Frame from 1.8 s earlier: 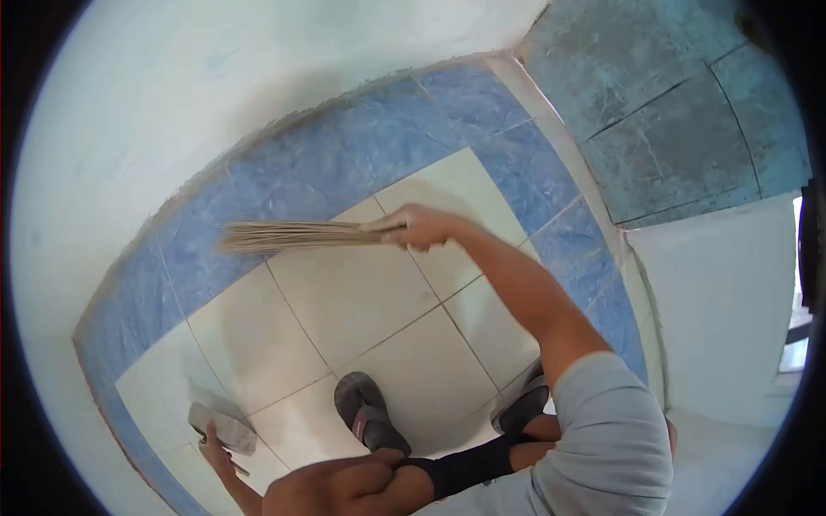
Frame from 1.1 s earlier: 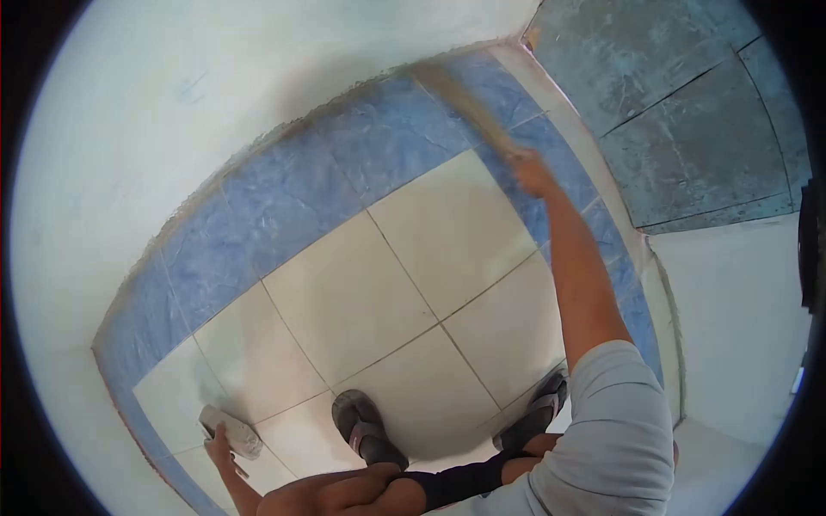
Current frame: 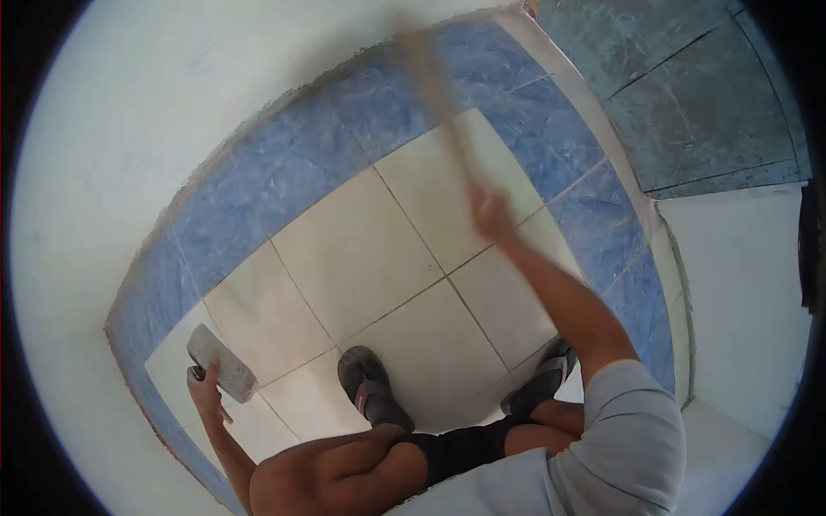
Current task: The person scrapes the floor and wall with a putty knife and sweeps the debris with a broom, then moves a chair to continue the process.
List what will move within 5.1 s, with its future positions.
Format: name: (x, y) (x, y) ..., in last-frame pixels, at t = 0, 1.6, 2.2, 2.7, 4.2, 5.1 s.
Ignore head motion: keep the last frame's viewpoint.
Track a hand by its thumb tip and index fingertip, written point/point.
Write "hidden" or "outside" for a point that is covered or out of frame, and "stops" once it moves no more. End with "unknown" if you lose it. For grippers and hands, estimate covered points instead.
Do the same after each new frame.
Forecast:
stick broom: (441, 110) (503, 179) (431, 109) (505, 272) (627, 255) (567, 344)
metal putty knife: (203, 379) (140, 419) (188, 378) (251, 350) (785, 208) (760, 259)
grayish plastic container: (223, 362) (175, 398) (217, 364) (273, 358) hidden (291, 319)
teal door: (684, 84) (684, 84) (684, 84) (684, 84) (744, 74) hidden
left hand: (216, 361)/(211, 375) (169, 400)/(160, 397) (219, 366)/(196, 370) (283, 360)/(245, 356) (786, 199)/(789, 194) (759, 237)/(771, 223)
right hand: (467, 194)/(462, 178) (520, 225)/(513, 218) (464, 170)/(466, 172) (583, 322)/(566, 304) (619, 329)/(621, 304) (606, 368)/(598, 351)

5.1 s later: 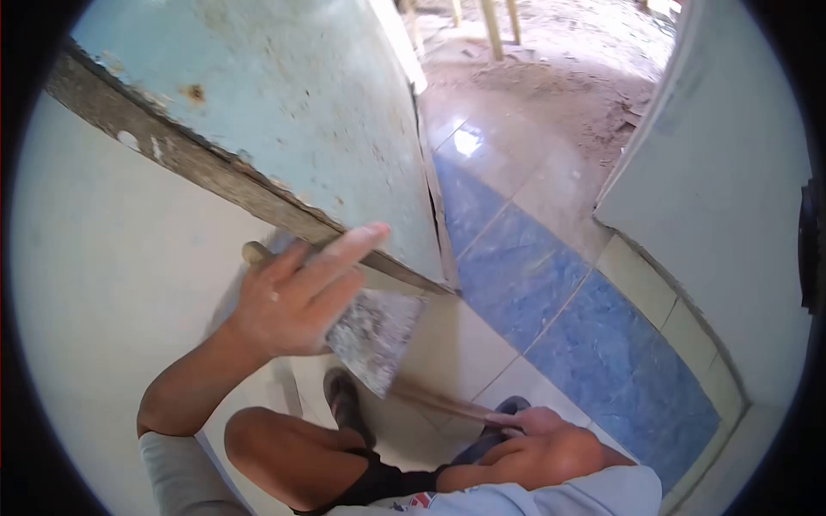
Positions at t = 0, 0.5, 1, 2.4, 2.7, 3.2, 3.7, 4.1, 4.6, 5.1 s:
stick broom: (445, 404) (415, 396) (348, 271) (367, 190) (456, 120) (473, 101) (449, 140) (395, 230) (416, 191) (472, 168)
metal putty knife: (355, 322) (177, 260) hidden (226, 198) (242, 218) (288, 223) (294, 223) (286, 217) (285, 228) (271, 205)
grayish plastic container: (284, 387) (284, 387) (284, 387) (241, 197) (256, 219) (295, 231) (301, 227) (300, 226) (300, 232) (306, 226)
teal door: (284, 110) (257, 198) (242, 184) (262, 91) stops
left hand: (352, 300)/(334, 285) (188, 253)/(179, 244) (188, 258)/(178, 250) (244, 208)/(227, 199) (256, 228)/(239, 215) (296, 239)/(281, 225) (302, 234)/(285, 222) (297, 224)/(280, 219) (288, 239)/(282, 232) (278, 213)/(266, 203)
right hand: (511, 424)/(494, 408) (486, 413)/(469, 382) (373, 257)/(366, 242) (393, 203)/(389, 192) (467, 149)/(471, 147) (482, 126)/(488, 124) (486, 177)/(485, 179) (459, 255)/(441, 242) (477, 238)/(458, 220) (523, 227)/(511, 205)

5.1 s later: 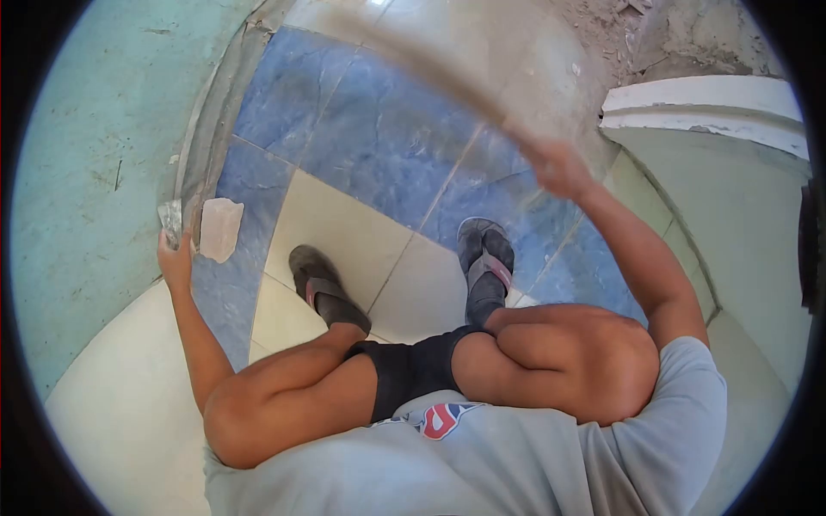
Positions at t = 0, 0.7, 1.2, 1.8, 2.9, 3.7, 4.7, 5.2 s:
stick broom: (436, 75) (416, 165) (629, 288) (595, 258) (541, 209) (547, 280) (640, 393) (631, 392)
metal putty knife: (172, 226) (184, 57) outside outside outside (461, 57) (584, 149) (609, 160)
left hand: (185, 231)/(165, 225) (178, 83)/(183, 27) outside outside outside (459, 62)/(469, 49) (574, 152)/(584, 144) (596, 160)/(597, 150)
right hand: (526, 159)/(508, 131) (542, 221)/(535, 185) (615, 365)/(631, 354) (608, 366)/(630, 341) (488, 246)/(520, 250) (522, 375)/(555, 351) (568, 470)/(596, 456) (559, 471)/(587, 456)

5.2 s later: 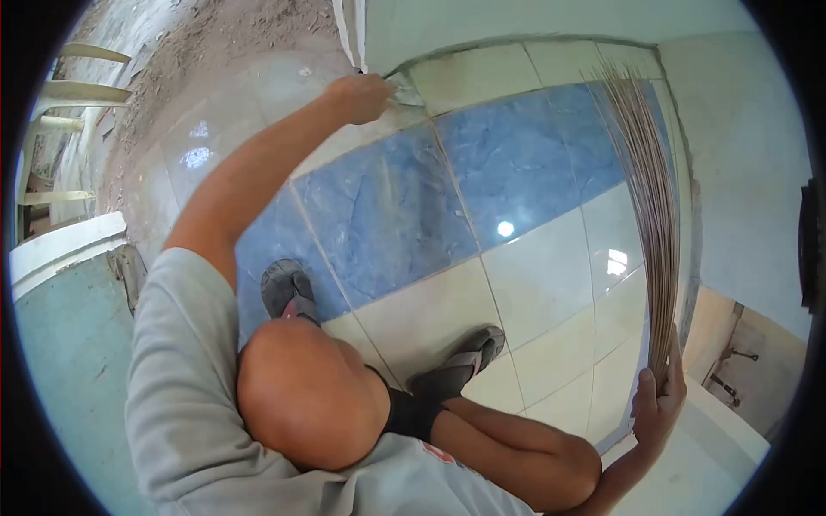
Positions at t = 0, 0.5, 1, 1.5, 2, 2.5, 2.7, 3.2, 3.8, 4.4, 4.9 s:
stick broom: (656, 226) (668, 214) (668, 205) (657, 215) (649, 212) (608, 220) (493, 254) (317, 208) stops
metal putty knife: (399, 92) (388, 97) (389, 100) (414, 87) (415, 94) (404, 118) (270, 125) (366, 168) (414, 132) (393, 96) (400, 107)
left hand: (387, 108)/(384, 97) (376, 107)/(367, 103) (372, 108)/(365, 108) (394, 99)/(390, 103) (420, 94)/(406, 97) (400, 127)/(396, 124) (266, 150)/(281, 148) (345, 201)/(351, 172) (332, 236)/(340, 218) (314, 221)/(321, 203) (312, 214)/(323, 191)
right hand: (647, 380)/(667, 336) (649, 377)/(673, 338) (649, 380)/(673, 337) (645, 372)/(667, 332) (641, 371)/(660, 330) (618, 370)/(629, 333) (549, 374)/(559, 337) (340, 189)/(348, 162) (409, 144)/(425, 125) (396, 107)/(407, 88) (401, 115)/(414, 100)

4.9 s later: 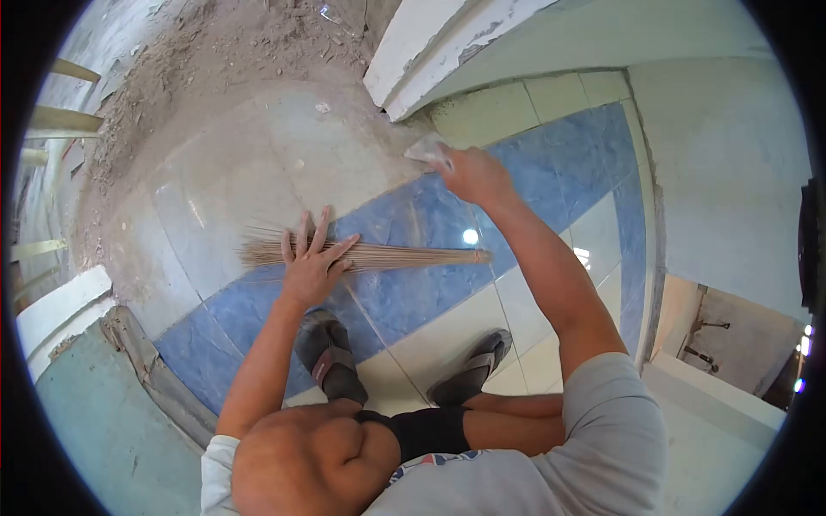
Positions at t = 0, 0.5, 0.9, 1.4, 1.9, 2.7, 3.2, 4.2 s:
metal putty knife: (431, 154) (435, 151) (421, 139) (421, 140) (428, 162) (408, 165) (416, 134) (426, 52)
right hand: (436, 164)/(442, 146) (438, 160)/(440, 141) (429, 151)/(440, 146) (428, 146)/(436, 131) (432, 170)/(447, 163) (413, 184)/(424, 163) (418, 161)/(423, 163) (427, 86)/(434, 38)

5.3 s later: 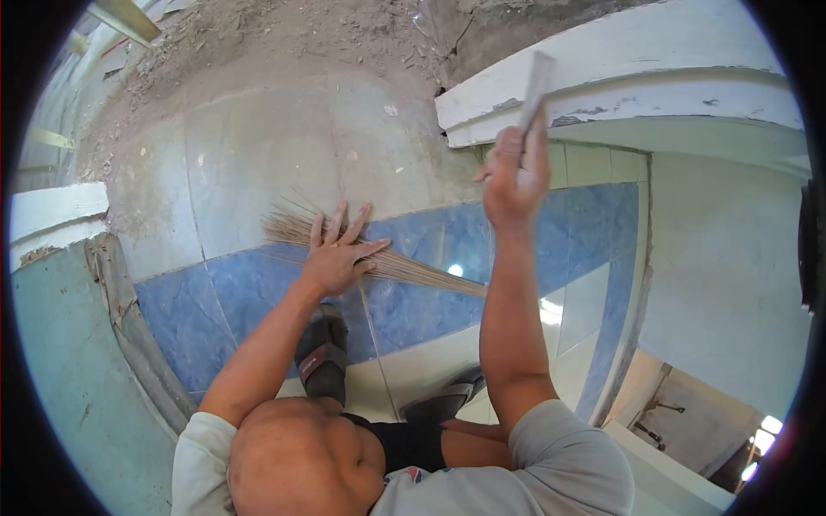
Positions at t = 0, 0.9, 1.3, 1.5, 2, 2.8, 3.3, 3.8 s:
metal putty knife: (534, 101) (454, 129) (446, 122) (443, 126) (478, 207) (471, 193) (480, 170) (473, 218)
right hand: (513, 132)/(527, 97) (451, 138)/(457, 115) (444, 137)/(446, 120) (446, 140)/(448, 119) (481, 233)/(477, 213) (487, 205)/(477, 195) (485, 192)/(477, 177) (483, 242)/(475, 224)

